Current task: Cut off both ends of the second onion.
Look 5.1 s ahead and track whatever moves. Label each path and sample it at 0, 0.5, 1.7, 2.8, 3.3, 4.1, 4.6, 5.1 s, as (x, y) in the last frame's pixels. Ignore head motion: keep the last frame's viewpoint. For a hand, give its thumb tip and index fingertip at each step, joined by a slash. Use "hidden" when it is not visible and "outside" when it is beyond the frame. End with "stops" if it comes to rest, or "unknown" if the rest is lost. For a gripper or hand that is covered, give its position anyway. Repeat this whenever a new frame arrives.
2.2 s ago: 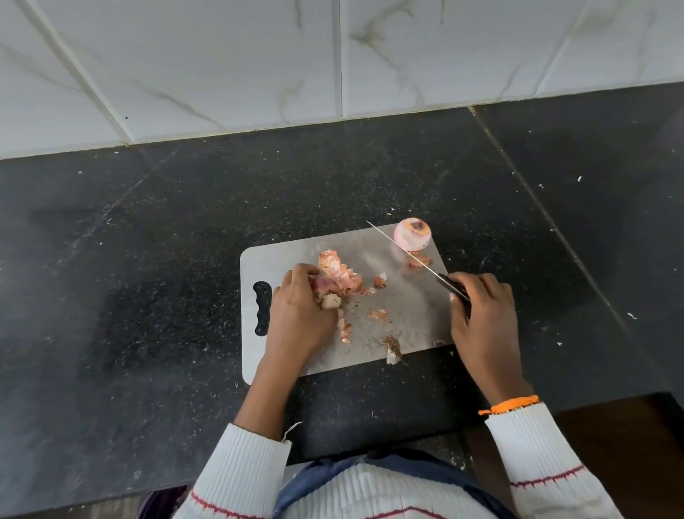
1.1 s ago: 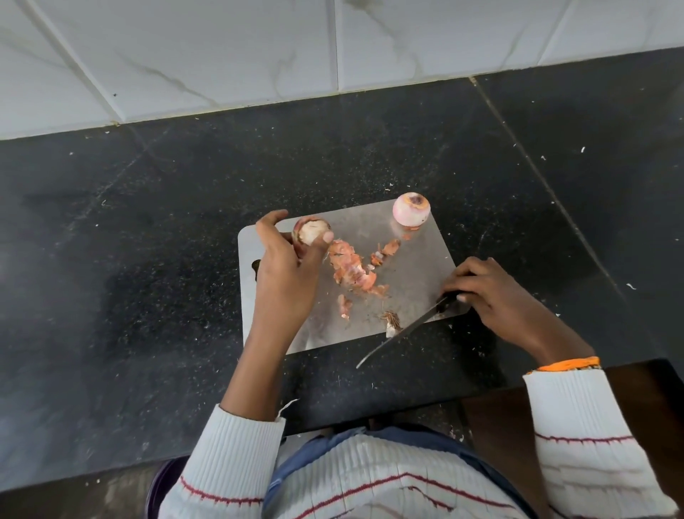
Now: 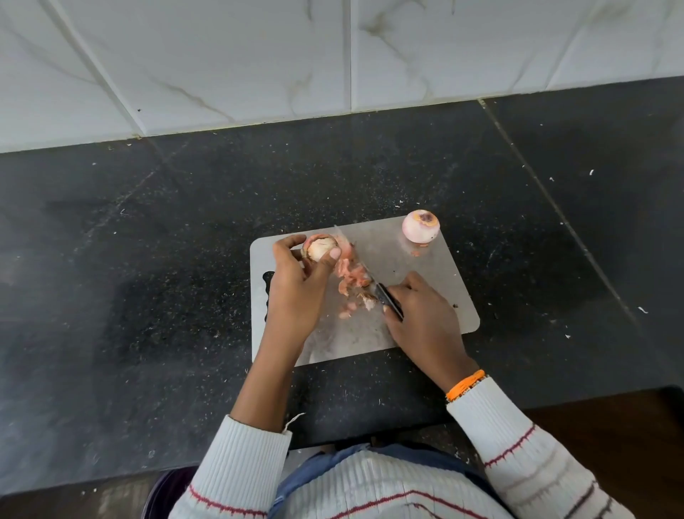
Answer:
small red onion with loose skin: (320, 249) (324, 256) (342, 253) (378, 267) (381, 267) (375, 268) (375, 265) (382, 262)
black-handled kitchen knife: (372, 280) (370, 284) (373, 289) (408, 281) (403, 269) (414, 283) (409, 278) (400, 267)
pile of onion peels: (351, 277) (327, 298) (319, 265) (303, 283) stops
left hand: (336, 245)/(310, 233) (343, 269)/(313, 234) (357, 263)/(329, 231) (386, 268)/(376, 245) (387, 269)/(377, 246) (381, 267)/(373, 247) (371, 274)/(365, 241) (371, 274)/(378, 242)
right hand: (382, 301)/(383, 294) (374, 306)/(378, 295) (396, 294)/(388, 285) (410, 300)/(412, 266) (407, 313)/(416, 246) (427, 286)/(399, 292) (419, 291)/(411, 258) (403, 292)/(408, 242)

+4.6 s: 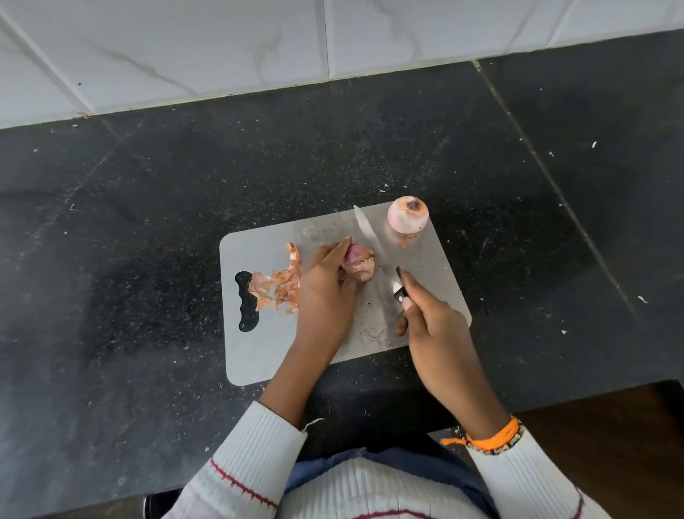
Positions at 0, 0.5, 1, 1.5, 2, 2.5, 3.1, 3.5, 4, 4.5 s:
small red onion with loose skin: (358, 262) (365, 259) (366, 255) (365, 256) (368, 258) (348, 253) (347, 251) stops
black-handled kitchen knife: (394, 280) (385, 266) (390, 265) (384, 263) (383, 253) (396, 259) (387, 256) (380, 265) (371, 256) (366, 253)
left hand: (354, 272)/(347, 234) (354, 273)/(360, 237) (355, 267)/(356, 233) (354, 270)/(355, 233) (357, 266)/(357, 233) (339, 264)/(333, 223) (347, 262)/(339, 233) (348, 254)/(337, 220) (355, 250)/(342, 222) (356, 254)/(342, 226)
right hand: (406, 295)/(397, 257) (389, 293)/(393, 238) (396, 289)/(394, 237) (387, 294)/(392, 238) (380, 279)/(389, 234) (404, 281)/(403, 234) (393, 283)/(394, 232) (383, 297)/(389, 235) (371, 285)/(377, 232) (366, 281)/(377, 231)

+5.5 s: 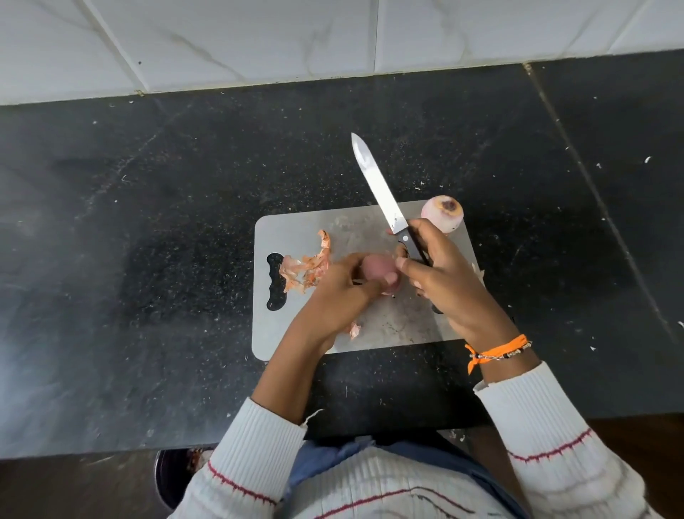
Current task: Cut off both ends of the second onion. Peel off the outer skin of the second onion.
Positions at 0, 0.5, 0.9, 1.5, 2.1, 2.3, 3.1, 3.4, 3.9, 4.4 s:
small red onion with loose skin: (378, 273) (381, 269) (381, 269) (373, 254) (371, 248) (375, 250) (373, 249) (373, 247) (365, 248) (382, 250)
black-handled kitchen knife: (398, 223) (417, 222) (423, 223) (423, 229) (413, 260) (408, 265) (406, 265) (394, 253) (396, 255) (421, 245)
left hand: (395, 275)/(391, 261) (390, 263)/(390, 260) (396, 275)/(373, 254) (366, 242)/(369, 226) (382, 258)/(362, 226) (388, 262)/(369, 230) (386, 263)/(369, 233) (382, 261)/(369, 230) (370, 258)/(361, 226) (372, 251)/(386, 249)
right hand: (397, 256)/(388, 233) (396, 249)/(401, 226) (402, 246)/(408, 228) (403, 254)/(404, 229) (413, 271)/(407, 240) (410, 281)/(407, 240) (408, 298)/(412, 237) (399, 282)/(399, 229) (404, 282)/(404, 233) (422, 265)/(417, 224)

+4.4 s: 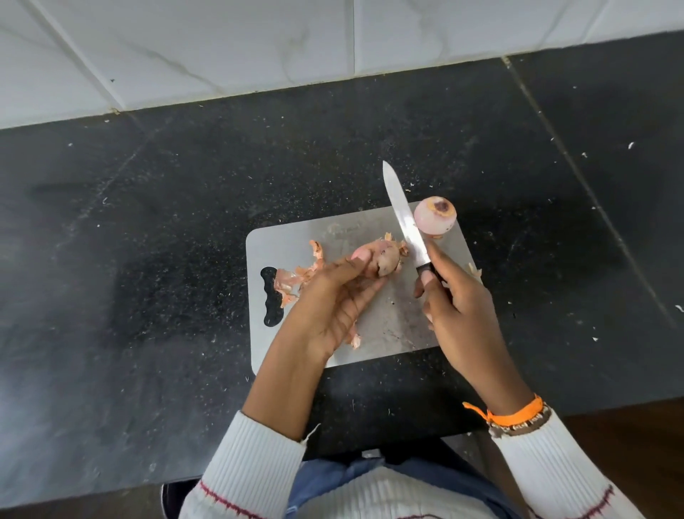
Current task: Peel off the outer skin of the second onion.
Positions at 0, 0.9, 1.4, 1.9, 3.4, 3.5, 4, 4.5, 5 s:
small red onion with loose skin: (378, 258) (386, 265) (364, 248) (374, 253) (386, 268) (382, 266) (374, 267) stops
black-handled kitchen knife: (418, 251) (421, 276) (432, 245) (404, 279) stops
left hand: (368, 259)/(382, 256) (380, 259)/(397, 257) (353, 244)/(372, 244) (354, 243)/(379, 250) (369, 248)/(390, 259) (369, 249)/(389, 258) (372, 252)/(382, 255) stops
right hand: (421, 270)/(412, 230) (430, 291)/(415, 242) (434, 273)/(431, 227) (393, 248)/(394, 217) (403, 241)/(400, 240) (413, 234)/(409, 235) (384, 252)/(389, 248) (394, 246)/(394, 243) (387, 254)/(391, 249)

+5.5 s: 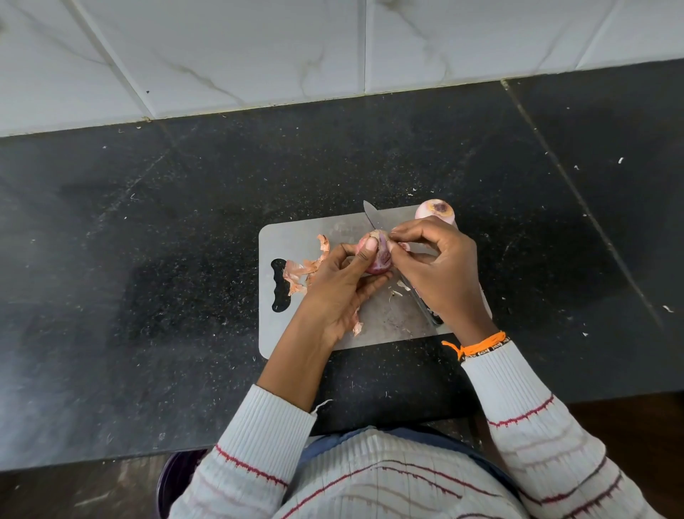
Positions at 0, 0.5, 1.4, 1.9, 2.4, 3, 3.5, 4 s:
small red onion with loose skin: (374, 251) (377, 252) (376, 255) (374, 254) (378, 255) (384, 258) (389, 256) (375, 251)
left hand: (372, 241)/(379, 249) (373, 241)/(380, 248) (376, 242)/(377, 254) (373, 240)/(376, 249) (372, 241)/(384, 249) (376, 248)/(387, 254) (378, 255)/(392, 250) (368, 251)/(379, 240)
right hand: (388, 239)/(392, 234) (405, 231)/(396, 231) (388, 243)/(394, 243) (392, 242)/(392, 241) (415, 237)/(412, 237) (404, 238)/(404, 238) (411, 256)/(404, 253) (405, 255)/(413, 270)

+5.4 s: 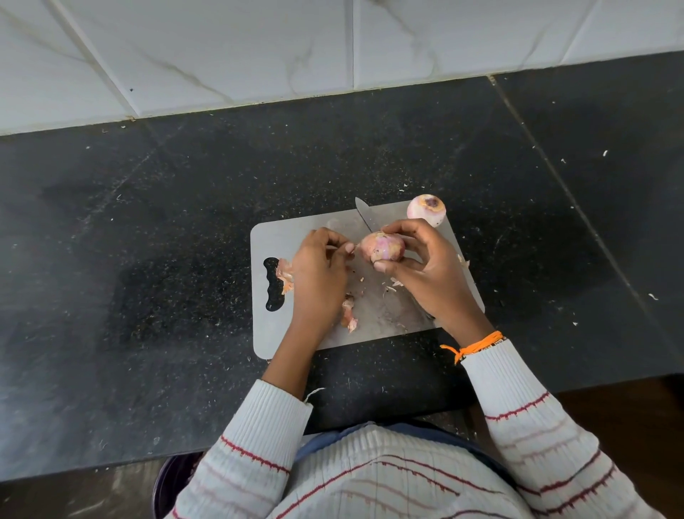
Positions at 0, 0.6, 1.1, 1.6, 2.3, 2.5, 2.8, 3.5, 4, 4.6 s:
left hand: (343, 245)/(350, 246) (379, 246)/(376, 227) (384, 252)/(375, 243) (361, 249)/(368, 245) (388, 264)/(376, 236) (389, 263)/(378, 235) (381, 264)/(380, 237) (374, 257)/(371, 236) (383, 265)/(379, 230) (385, 274)/(386, 235)
right hand: (374, 265)/(384, 231) (394, 241)/(388, 223) (386, 249)/(383, 229) (389, 243)/(384, 233) (392, 244)/(393, 234) (399, 241)/(396, 236) (406, 245)/(408, 242) (402, 240)/(404, 239) (397, 236)/(395, 230) (402, 239)/(401, 236)

